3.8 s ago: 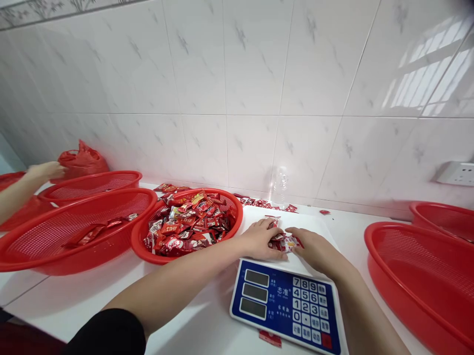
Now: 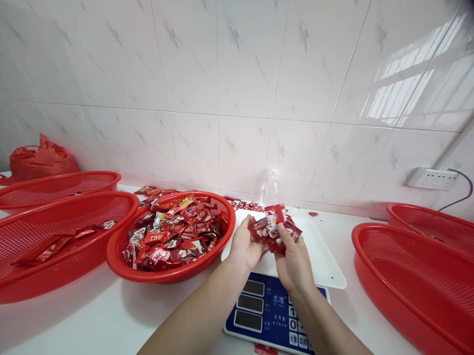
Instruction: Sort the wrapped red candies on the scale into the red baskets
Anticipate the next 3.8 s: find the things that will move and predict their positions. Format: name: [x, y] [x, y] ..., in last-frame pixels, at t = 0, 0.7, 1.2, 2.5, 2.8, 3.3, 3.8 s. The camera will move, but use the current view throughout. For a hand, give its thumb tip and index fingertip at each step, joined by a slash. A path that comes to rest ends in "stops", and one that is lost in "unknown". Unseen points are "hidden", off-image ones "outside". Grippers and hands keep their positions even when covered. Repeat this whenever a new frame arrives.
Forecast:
bunch of red wrapped candies: [275, 230] [285, 231] [295, 228] [295, 227] [318, 229] hidden hidden
left hand: [253, 214]/[260, 215] [277, 229]/[274, 209] [279, 222]/[279, 208] [291, 236]/[296, 231] [295, 241]/[305, 239] [295, 244]/[301, 240] [279, 253]/[284, 247]
right hand: [283, 223]/[284, 215] [287, 226]/[284, 219] [304, 220]/[300, 217] [302, 220]/[294, 218] [326, 213]/[316, 213] unknown

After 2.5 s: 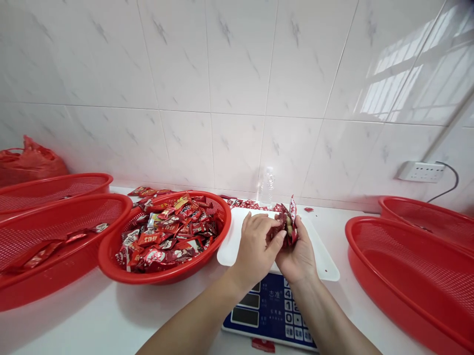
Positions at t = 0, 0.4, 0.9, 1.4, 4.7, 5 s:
bunch of red wrapped candies: [288, 224] [311, 225] hidden hidden hidden hidden
left hand: [284, 233]/[289, 228] [288, 238]/[298, 235] [288, 241]/[293, 237] [272, 250]/[277, 244] [216, 234]/[220, 227] [209, 219]/[211, 221]
right hand: [296, 217]/[288, 215] [318, 209]/[309, 209] unknown

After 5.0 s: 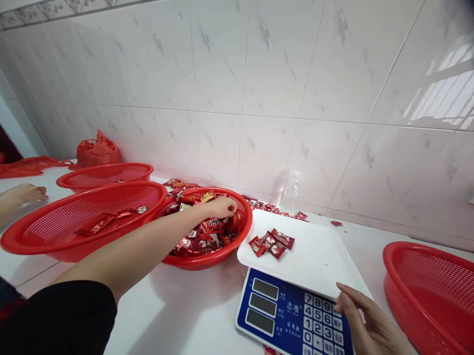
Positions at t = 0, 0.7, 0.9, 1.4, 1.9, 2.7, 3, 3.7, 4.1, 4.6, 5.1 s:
bunch of mixed red candy packets: [272, 244] [275, 239] [281, 238] [286, 244] [280, 248] [301, 251] [293, 246] [293, 244] [304, 250] [296, 247] [296, 247]
left hand: [231, 214]/[233, 216] [282, 232]/[283, 216] [294, 252]/[291, 226] [320, 245]/[313, 231] [307, 233]/[296, 235] [319, 262]/[316, 238] [312, 259]/[314, 253] [299, 263]/[290, 228] [310, 247]/[302, 233] [228, 231]/[228, 229] [222, 248]/[228, 241]
right hand: [343, 300]/[338, 290] [342, 299]/[336, 289] [341, 299]/[334, 288] [339, 297]/[333, 287] [342, 298]/[333, 287] [340, 297]/[329, 284] [340, 297]/[330, 285] [338, 298]/[331, 286] [338, 297]/[331, 286] [339, 302]/[331, 290] [339, 303]/[330, 291]

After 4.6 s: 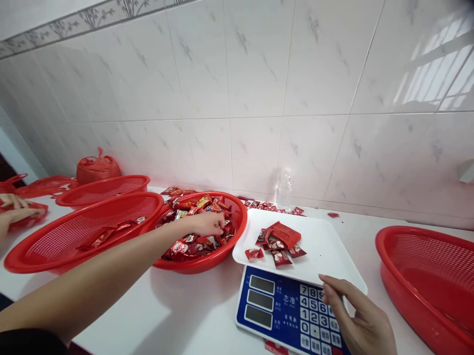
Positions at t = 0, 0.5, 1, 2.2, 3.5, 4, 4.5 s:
bunch of mixed red candy packets: [278, 243] [278, 243] [278, 243] [278, 243] [286, 240] [290, 237] [292, 229]
dark red candy packet: hidden hidden hidden [309, 277] [339, 283] stops
left hand: [223, 234]/[224, 232] [219, 250]/[225, 243] [215, 236]/[216, 235] [301, 273]/[295, 259] [278, 239]/[281, 235] [305, 269]/[301, 233] [299, 237]/[301, 231]
right hand: [327, 291]/[320, 280] [327, 291]/[320, 281] [329, 292]/[322, 281] [326, 307]/[308, 290] [337, 286]/[331, 306] [337, 285]/[329, 301] [339, 284]/[330, 300]

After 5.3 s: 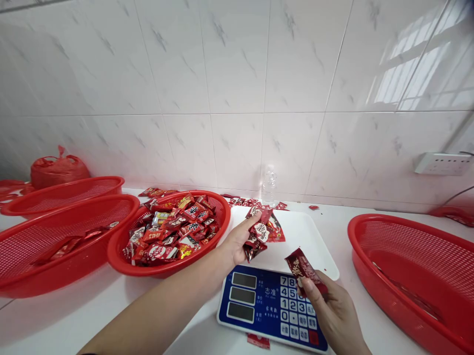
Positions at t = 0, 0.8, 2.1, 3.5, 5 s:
bunch of mixed red candy packets: [261, 231] [275, 254] [265, 275] [255, 226] [250, 227]
dark red candy packet: [304, 272] [315, 269] hidden [291, 223] [276, 233]
left hand: [263, 214]/[272, 225] [276, 234]/[289, 237] [262, 249]/[274, 251] unknown

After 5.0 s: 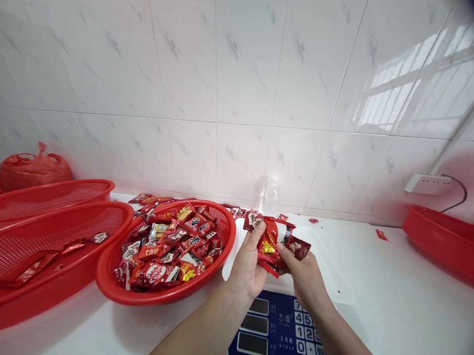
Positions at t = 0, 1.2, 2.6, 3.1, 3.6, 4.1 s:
dark red candy packet: [295, 250] [325, 255] [341, 258] [292, 264] [293, 263] [298, 259]
small handful of red candy packets: hidden hidden hidden [199, 247] [197, 244] [239, 229]
right hand: [279, 244]/[276, 250] [304, 248]/[297, 246] [326, 260]/[326, 248] [289, 272]/[292, 276] [291, 270]/[290, 271] [296, 264]/[296, 266]

